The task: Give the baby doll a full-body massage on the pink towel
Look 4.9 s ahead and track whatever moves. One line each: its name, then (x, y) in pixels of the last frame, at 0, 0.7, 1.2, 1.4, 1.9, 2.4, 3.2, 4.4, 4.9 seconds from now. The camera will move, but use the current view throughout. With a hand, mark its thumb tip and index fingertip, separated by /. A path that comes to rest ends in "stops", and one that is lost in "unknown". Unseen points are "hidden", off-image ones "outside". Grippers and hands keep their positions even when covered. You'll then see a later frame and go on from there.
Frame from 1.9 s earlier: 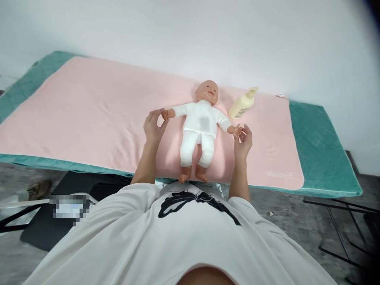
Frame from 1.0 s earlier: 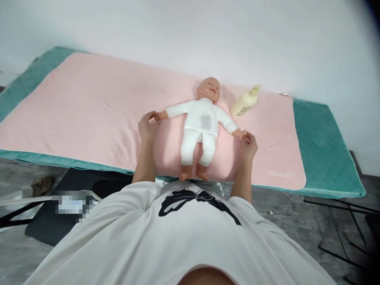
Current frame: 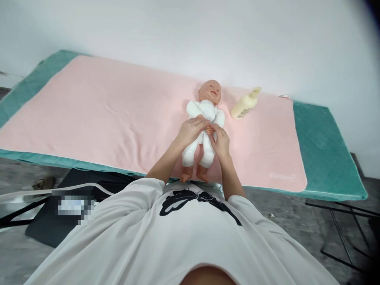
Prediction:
left hand: (205, 127)/(210, 123) (183, 119)/(180, 112) (162, 121)/(156, 114) (161, 125)/(156, 118) (162, 124)/(159, 116) (199, 122)/(199, 112) (202, 128)/(208, 124) (164, 120)/(157, 114) (161, 115)/(159, 114)
right hand: (209, 133)/(209, 125) (235, 132)/(240, 124) (241, 140)/(246, 132) (239, 141)/(245, 133) (240, 138)/(247, 132) (220, 130)/(222, 121) (209, 132)/(209, 124) (240, 136)/(246, 133) (246, 132)/(243, 134)

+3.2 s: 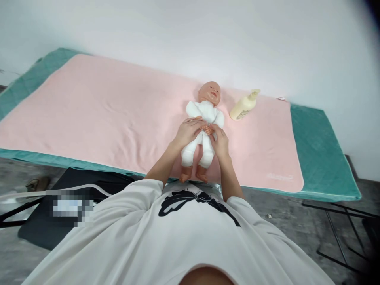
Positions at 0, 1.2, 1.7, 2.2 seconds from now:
left hand: (202, 129)/(208, 124) (164, 120)/(156, 115) (161, 115)/(159, 114) (159, 113)/(159, 113)
right hand: (209, 133)/(209, 125) (239, 137)/(244, 134) (244, 133)/(242, 135) unknown

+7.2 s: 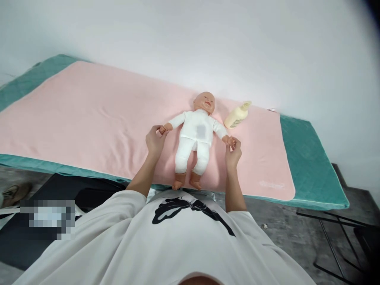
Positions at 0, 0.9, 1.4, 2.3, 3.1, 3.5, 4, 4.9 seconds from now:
left hand: (167, 132)/(163, 128) (182, 88)/(180, 94) (183, 93)/(178, 98) (184, 89)/(181, 88) (171, 134)/(167, 127) (173, 140)/(166, 130) (170, 137)/(164, 127) (181, 84)/(181, 88)

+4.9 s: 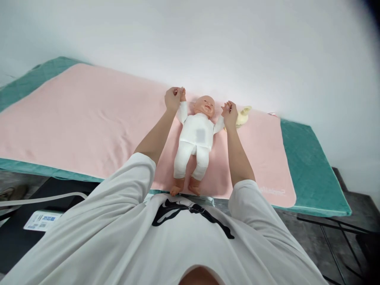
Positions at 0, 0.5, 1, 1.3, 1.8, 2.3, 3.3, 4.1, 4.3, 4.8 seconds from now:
left hand: (182, 88)/(182, 92) (186, 95)/(183, 99) (186, 93)/(183, 98) (183, 89)/(182, 93) (168, 113)/(164, 108) (169, 142)/(164, 136) (172, 99)/(169, 96) (184, 96)/(181, 100) (185, 97)/(181, 100) (187, 92)/(184, 96)
right hand: (228, 103)/(227, 100) (223, 107)/(219, 106) (223, 108)/(219, 107) (225, 107)/(225, 104) (230, 142)/(236, 135) (221, 156)/(228, 148) (235, 118)/(236, 114) unknown

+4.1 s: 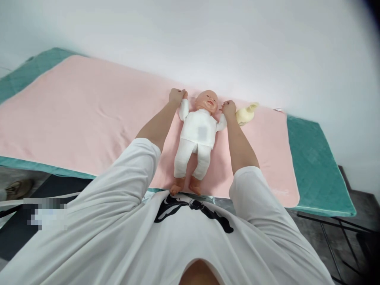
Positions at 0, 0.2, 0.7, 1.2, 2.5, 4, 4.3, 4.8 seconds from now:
left hand: (185, 91)/(181, 95) (186, 92)/(181, 95) (188, 86)/(185, 91) (173, 117)/(170, 111) (170, 116)/(163, 107) (188, 84)/(185, 89) (190, 89)/(187, 86) (174, 131)/(169, 123)

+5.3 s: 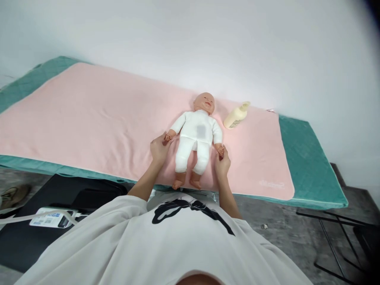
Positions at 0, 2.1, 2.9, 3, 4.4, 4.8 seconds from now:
left hand: (173, 139)/(168, 133) (186, 92)/(185, 97) (172, 124)/(168, 118) (170, 127)/(167, 121) (173, 91)/(167, 86) (180, 85)/(177, 85)
right hand: (218, 152)/(223, 145) (220, 99)/(217, 105) (222, 146)/(227, 137) (220, 149)/(225, 140) (234, 112)/(235, 106) (226, 99)/(223, 97)

